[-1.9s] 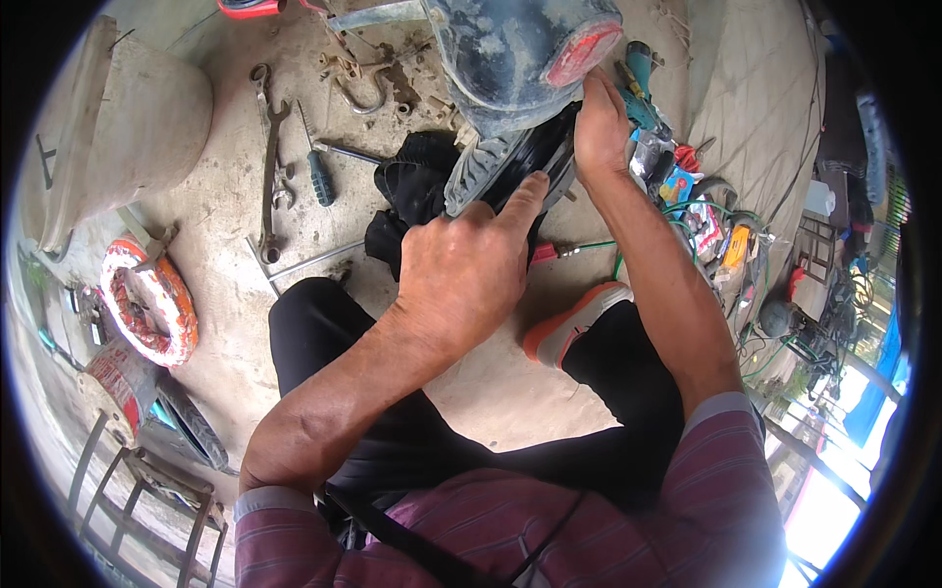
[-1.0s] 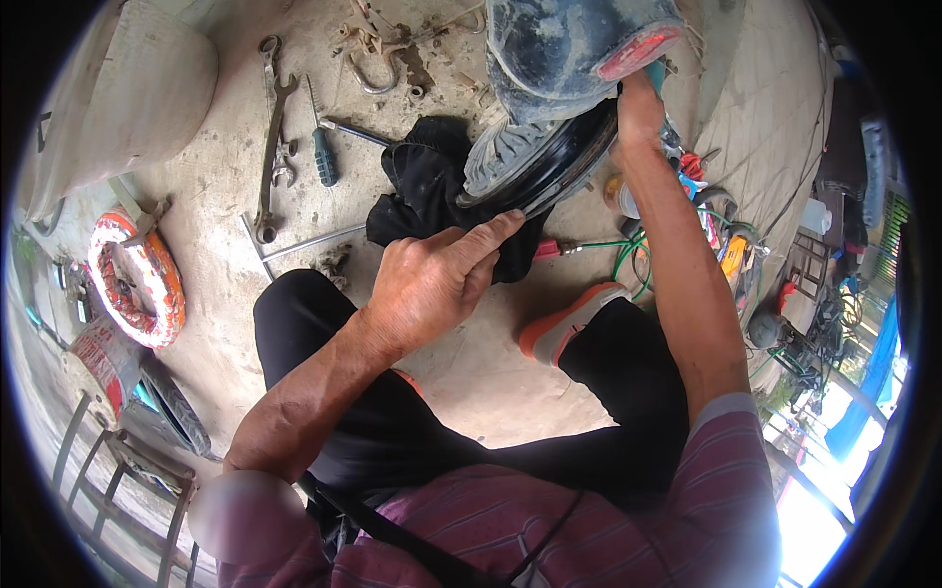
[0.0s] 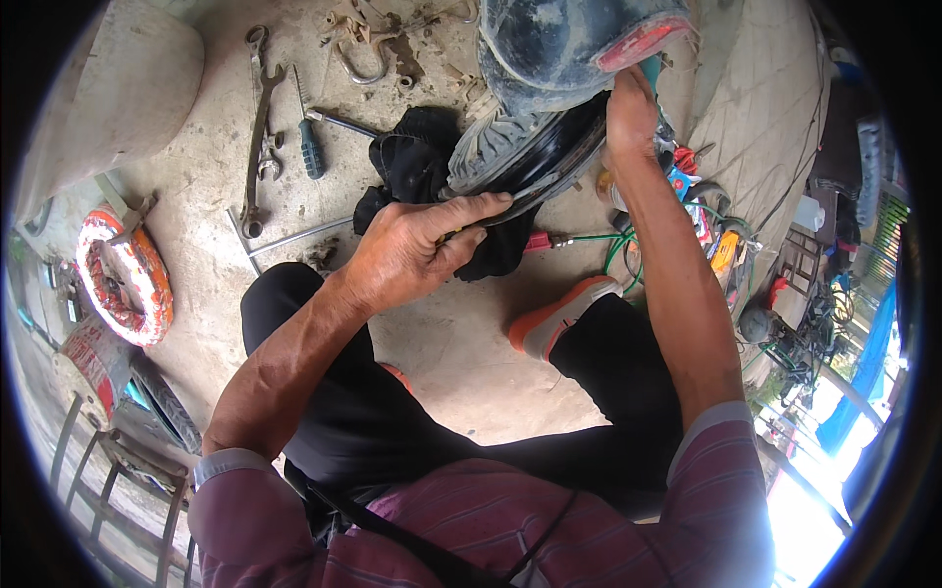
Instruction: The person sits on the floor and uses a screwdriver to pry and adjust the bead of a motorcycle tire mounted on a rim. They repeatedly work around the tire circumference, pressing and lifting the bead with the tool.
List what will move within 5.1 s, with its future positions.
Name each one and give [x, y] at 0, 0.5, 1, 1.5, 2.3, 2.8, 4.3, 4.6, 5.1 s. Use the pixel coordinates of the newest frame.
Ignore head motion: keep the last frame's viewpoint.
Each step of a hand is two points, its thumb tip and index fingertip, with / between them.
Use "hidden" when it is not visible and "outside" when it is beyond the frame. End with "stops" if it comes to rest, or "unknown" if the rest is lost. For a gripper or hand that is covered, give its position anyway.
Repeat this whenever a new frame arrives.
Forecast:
flat screwdriver with yellow and black handle: [500, 204] [509, 197] [525, 190] [543, 169] [561, 151] [538, 183] [564, 132] [557, 156] [580, 133]
motorcycle wheel with dusty tire and black rim: [530, 144] [535, 147] [532, 147] [531, 141] [537, 137] [532, 142] [536, 118] [538, 130] [538, 111]
left hand: [471, 238]/[498, 201] [475, 232]/[507, 198] [483, 220]/[518, 187] [510, 212]/[536, 169] [532, 191]/[547, 153] [523, 213]/[538, 167] [546, 167]/[549, 131] [549, 176]/[556, 142] [554, 171]/[560, 135]

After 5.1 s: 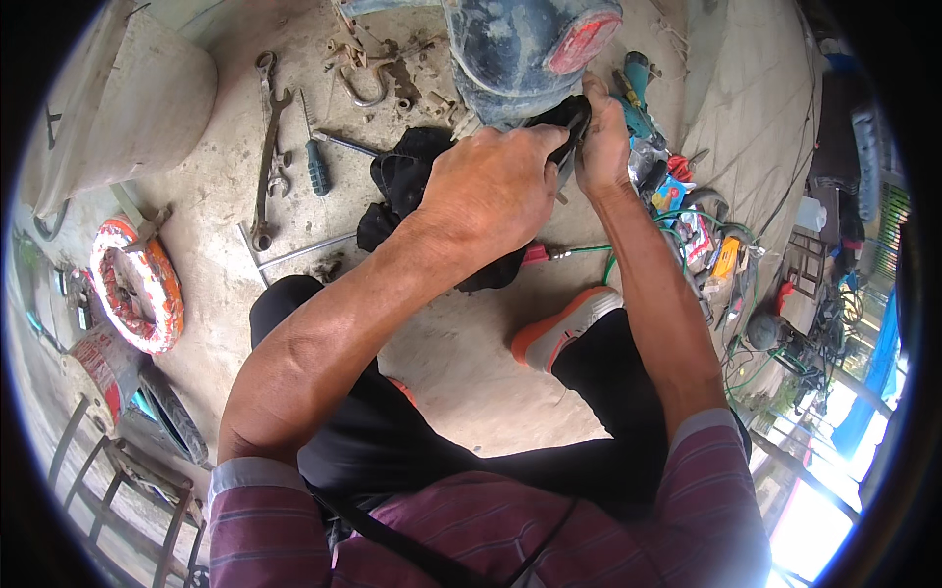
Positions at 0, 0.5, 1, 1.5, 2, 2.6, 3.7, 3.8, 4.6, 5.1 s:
flat screwdriver with yellow and black handle: [564, 141] [530, 186] [537, 171] [424, 267] [456, 194] [500, 175] [534, 189] [533, 187] [537, 172] [523, 190]
motorcycle wheel with dusty tire and black rim: [530, 126] [523, 150] [516, 148] [518, 159] [529, 155] [535, 144] [536, 153] [535, 153] [529, 142] [536, 142]
left hand: [540, 176]/[546, 145] [499, 230]/[518, 186] [490, 229]/[517, 185] [413, 302]/[422, 262] [461, 218]/[455, 199] [512, 187]/[491, 186] [518, 211]/[505, 218] [516, 214]/[502, 221] [526, 197]/[503, 201] [487, 228]/[509, 191]
right hand: [591, 86]/[560, 67] [591, 95]/[567, 68] [575, 103]/[563, 74] [586, 98]/[574, 69] [595, 83]/[578, 59] [592, 77]/[585, 55] [606, 84]/[596, 68] [605, 83]/[595, 67] [600, 82]/[592, 61] [595, 62]/[593, 46]

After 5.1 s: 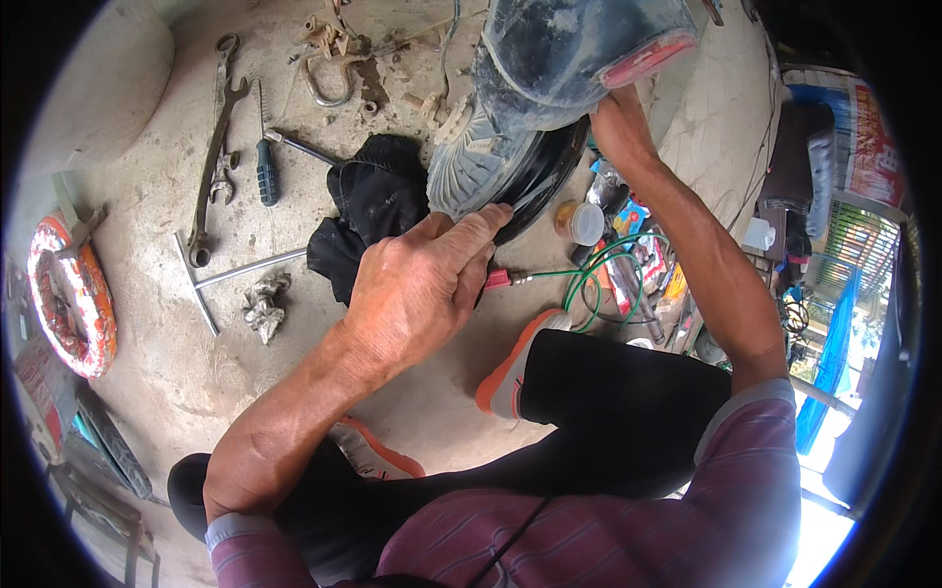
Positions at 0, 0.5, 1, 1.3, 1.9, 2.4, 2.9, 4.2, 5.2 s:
flat screwdriver with yellow and black handle: [511, 212] [544, 182] [544, 182] [537, 198] [565, 149] [525, 223] [532, 205] [555, 169] [563, 148]
motorcycle wheel with dusty tire and black rim: [508, 159] [520, 138] [515, 128] [514, 138] [524, 114] [505, 142] [506, 140] [513, 128] [518, 111]
left hand: [468, 254]/[495, 212] [497, 236]/[523, 194] [498, 227]/[526, 196] [491, 240]/[520, 202] [517, 202]/[530, 169] [485, 274]/[508, 224] [488, 266]/[517, 212] [506, 222]/[529, 183] [522, 206]/[533, 166]
right hand: [584, 80]/[580, 64] [590, 80]/[568, 66] [586, 79]/[562, 57] [578, 90]/[556, 67] [578, 92]/[556, 66] [584, 74]/[556, 53] [588, 66]/[555, 50] [591, 74]/[558, 61] [580, 81]/[550, 57]

